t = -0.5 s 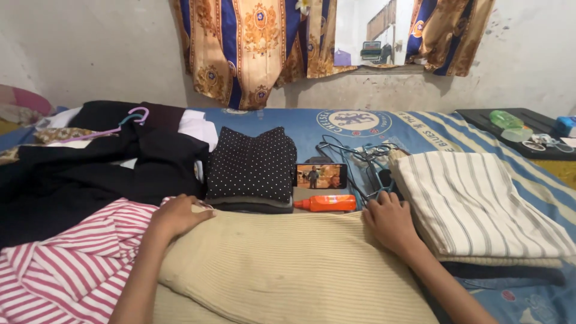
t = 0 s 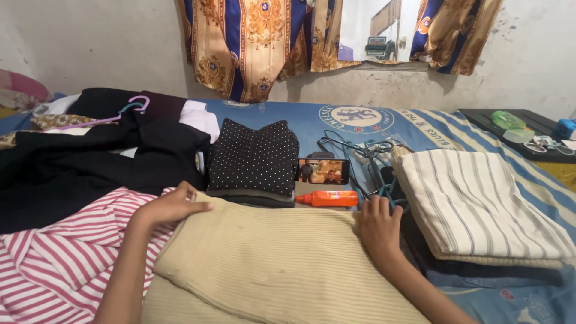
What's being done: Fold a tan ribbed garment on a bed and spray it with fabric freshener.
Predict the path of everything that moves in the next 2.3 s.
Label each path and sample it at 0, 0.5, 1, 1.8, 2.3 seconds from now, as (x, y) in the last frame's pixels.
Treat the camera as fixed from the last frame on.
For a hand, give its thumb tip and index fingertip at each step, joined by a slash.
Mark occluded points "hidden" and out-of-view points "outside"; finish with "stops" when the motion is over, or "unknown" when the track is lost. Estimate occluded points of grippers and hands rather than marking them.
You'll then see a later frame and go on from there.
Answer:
orange spray bottle: (329, 198) (329, 198) (329, 198) (324, 197) (366, 182)
left hand: (212, 210)/(193, 197) (206, 203)/(192, 176) (213, 191)/(213, 169) (190, 189)/(193, 193) (193, 189)/(197, 188)
right hand: (365, 216)/(371, 208) (371, 211)/(375, 206) (373, 211)/(368, 196) (334, 206)/(332, 184) (367, 169)/(358, 175)

